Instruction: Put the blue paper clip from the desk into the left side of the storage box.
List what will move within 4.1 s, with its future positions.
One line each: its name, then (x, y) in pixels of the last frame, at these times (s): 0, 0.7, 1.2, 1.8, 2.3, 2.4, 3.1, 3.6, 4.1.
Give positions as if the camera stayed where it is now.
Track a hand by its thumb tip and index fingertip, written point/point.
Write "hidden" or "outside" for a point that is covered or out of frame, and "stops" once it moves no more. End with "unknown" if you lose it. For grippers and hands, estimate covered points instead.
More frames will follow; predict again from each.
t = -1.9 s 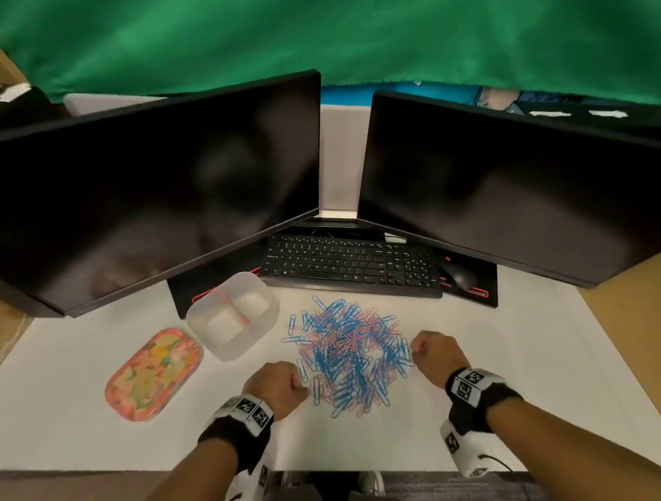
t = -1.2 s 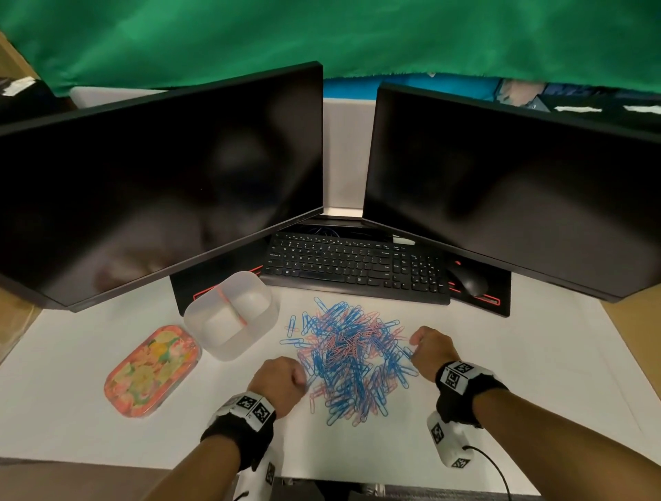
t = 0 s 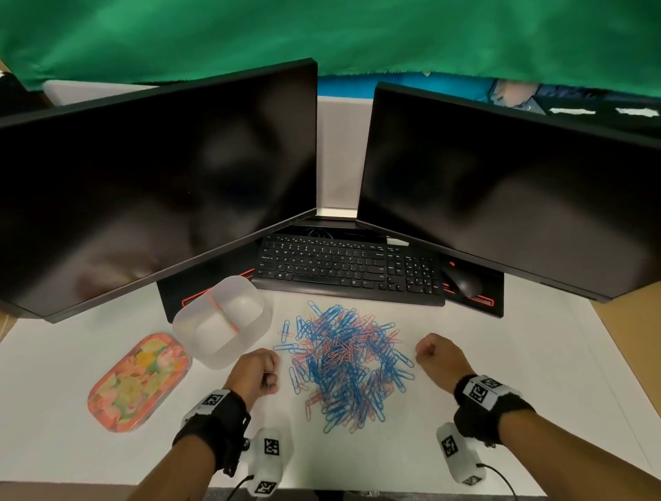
bunch of blue paper clips: hidden hidden hidden (234, 345) (223, 341) (220, 340) (206, 336) stops
left hand: (263, 372)/(272, 367) (287, 372)/(281, 371) (280, 369)/(281, 370) (226, 332)/(232, 328) (192, 315)/(201, 316) (192, 314)/(198, 314) (287, 367)/(296, 366) (334, 411)/(327, 406) (321, 407)/(325, 410)
right hand: (422, 354)/(417, 354) (413, 362)/(408, 352) (421, 361)/(406, 348) (310, 324)/(307, 336) (211, 314)/(205, 324) (211, 313)/(207, 321) (347, 347)/(335, 355) (372, 409)/(381, 406) (396, 403)/(382, 400)

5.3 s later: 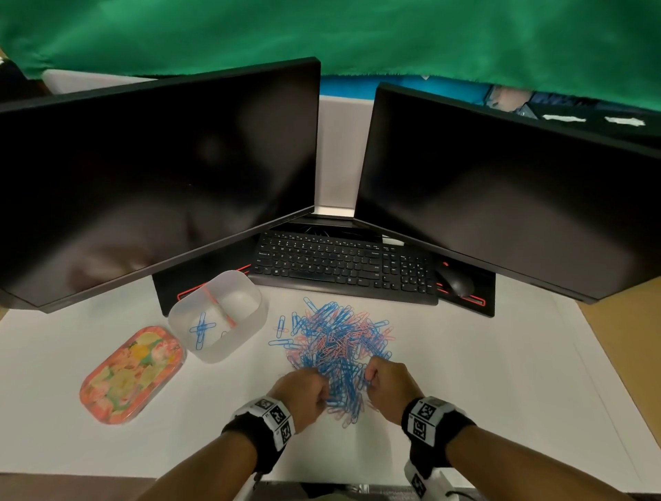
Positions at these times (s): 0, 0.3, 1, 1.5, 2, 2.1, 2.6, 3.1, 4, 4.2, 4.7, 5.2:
bunch of blue paper clips: hidden hidden hidden (214, 330) (168, 326) (170, 323) hidden hidden hidden hidden hidden hidden
left hand: (327, 398)/(324, 398) (322, 392)/(323, 397) (313, 369)/(319, 374) (215, 325)/(223, 317) (163, 296)/(181, 305) (168, 294)/(182, 305) (236, 295)/(242, 292) (316, 389)/(317, 388) (299, 362)/(312, 355) (294, 367)/(313, 346) (272, 350)/(284, 342) (272, 342)/(277, 338)
right hand: (378, 388)/(369, 384) (381, 377)/(368, 377) (363, 355)/(363, 363) (260, 314)/(248, 314) (202, 298)/(194, 297) (213, 289)/(203, 292) (335, 310)/(328, 314) (404, 358)/(397, 354) (397, 368)/(392, 357) (404, 371)/(392, 357) (412, 364)/(395, 364) (400, 351)/(397, 363)

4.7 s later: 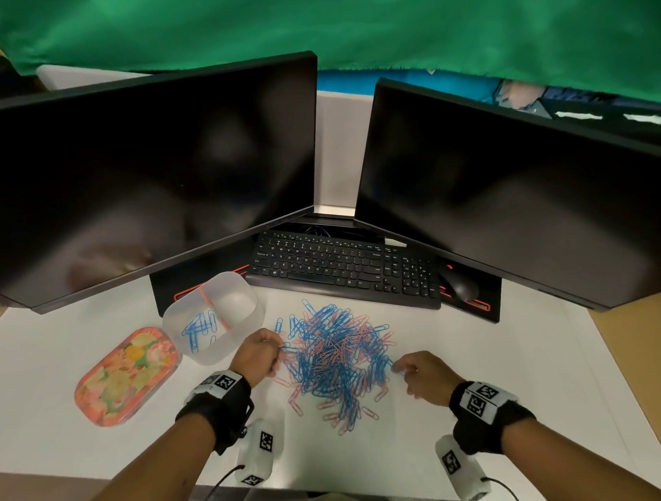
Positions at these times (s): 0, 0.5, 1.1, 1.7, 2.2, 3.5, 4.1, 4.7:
bunch of blue paper clips: hidden hidden (387, 373) (284, 347) (189, 323) hidden hidden hidden
left hand: (268, 354)/(280, 347) (268, 345)/(274, 341) (272, 341)/(273, 340) (250, 340)/(266, 326) (162, 304)/(174, 308) (310, 380)/(303, 376) (292, 369)/(303, 363) (280, 345)/(291, 347)
right hand: (411, 371)/(394, 370) (399, 357)/(396, 371) (377, 363)/(379, 366) (332, 339)/(322, 330) (202, 313)/(193, 311) (342, 397)/(357, 398) (371, 382)/(367, 376) (370, 379)/(365, 380)

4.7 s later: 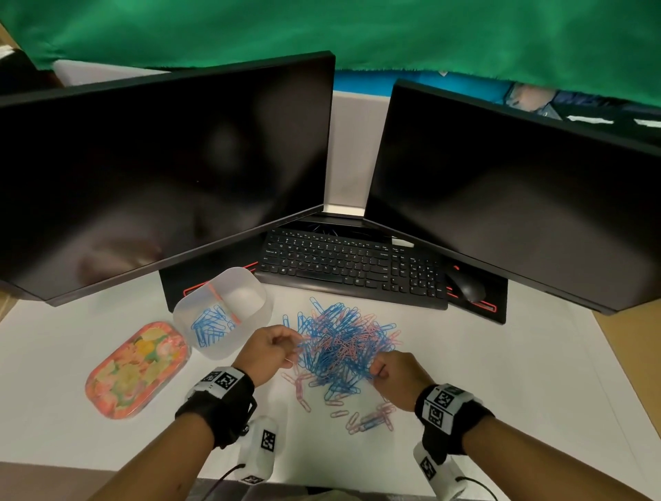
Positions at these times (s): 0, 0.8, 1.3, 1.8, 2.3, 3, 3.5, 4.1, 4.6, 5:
bunch of blue paper clips: hidden hidden (390, 355) (397, 363) (374, 352) (205, 315) hidden hidden hidden hidden
left hand: (290, 342)/(301, 344) (284, 348)/(293, 339) (302, 354)/(310, 345) (331, 390)/(325, 388) (314, 372)/(312, 371) (172, 312)/(176, 311) (189, 302)/(196, 303) (273, 321)/(283, 321) (313, 370)/(319, 366) (305, 368)/(311, 371)
right hand: (378, 377)/(373, 378) (390, 354)/(377, 356) (393, 344)/(385, 346) (378, 344)/(382, 350) (351, 329)/(352, 338) (202, 302)/(200, 300) (265, 296)/(261, 291) (380, 348)/(378, 354) (361, 384)/(349, 376) (353, 374)/(347, 374)

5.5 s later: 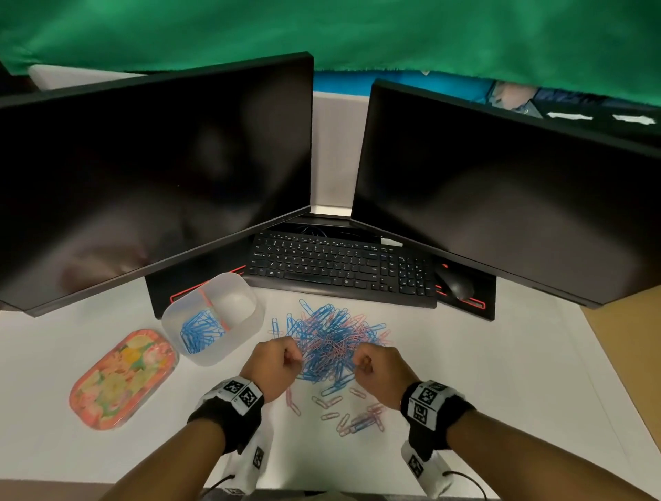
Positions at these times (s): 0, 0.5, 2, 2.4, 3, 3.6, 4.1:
bunch of blue paper clips: hidden hidden hidden hidden (219, 344) (155, 331) hidden
bunch of blue paper clips: hidden hidden (378, 370) (345, 357) (290, 334) hidden hidden
left hand: (297, 362)/(299, 365) (290, 359)/(293, 357) (299, 372)/(305, 372) (297, 375)/(296, 379) (224, 332)/(234, 324) (156, 301)/(168, 303) (234, 314)/(246, 309)
right hand: (360, 368)/(354, 367) (374, 369)/(362, 360) (366, 377)/(363, 380) (363, 366)/(352, 359) (283, 324)/(269, 322) (212, 295)/(199, 297) (340, 338)/(331, 337)

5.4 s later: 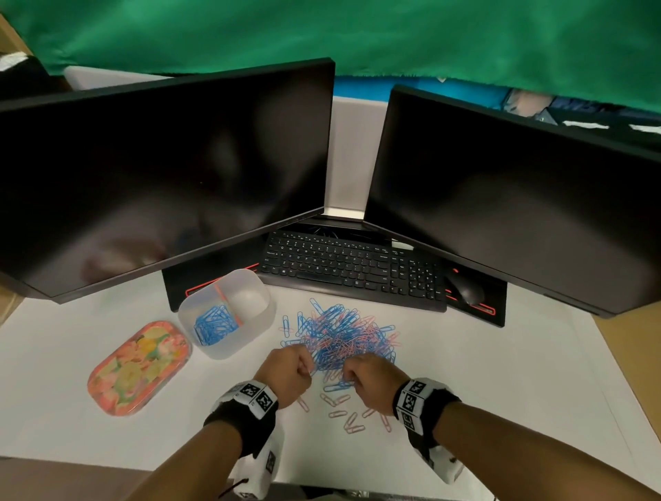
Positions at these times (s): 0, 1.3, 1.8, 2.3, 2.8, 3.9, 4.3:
bunch of blue paper clips: hidden hidden hidden (240, 337) (182, 317) hidden hidden
left hand: (303, 375)/(313, 371) (287, 348)/(293, 340) (286, 350)/(288, 351) (244, 330)/(257, 324) (179, 293)/(192, 297) (299, 354)/(308, 349) (283, 334)/(288, 331)
right hand: (363, 378)/(349, 381) (339, 385)/(329, 381) (341, 387)/(327, 382) (299, 336)/(299, 343) (208, 307)/(205, 312) (386, 351)/(379, 353) (393, 351)/(384, 352)

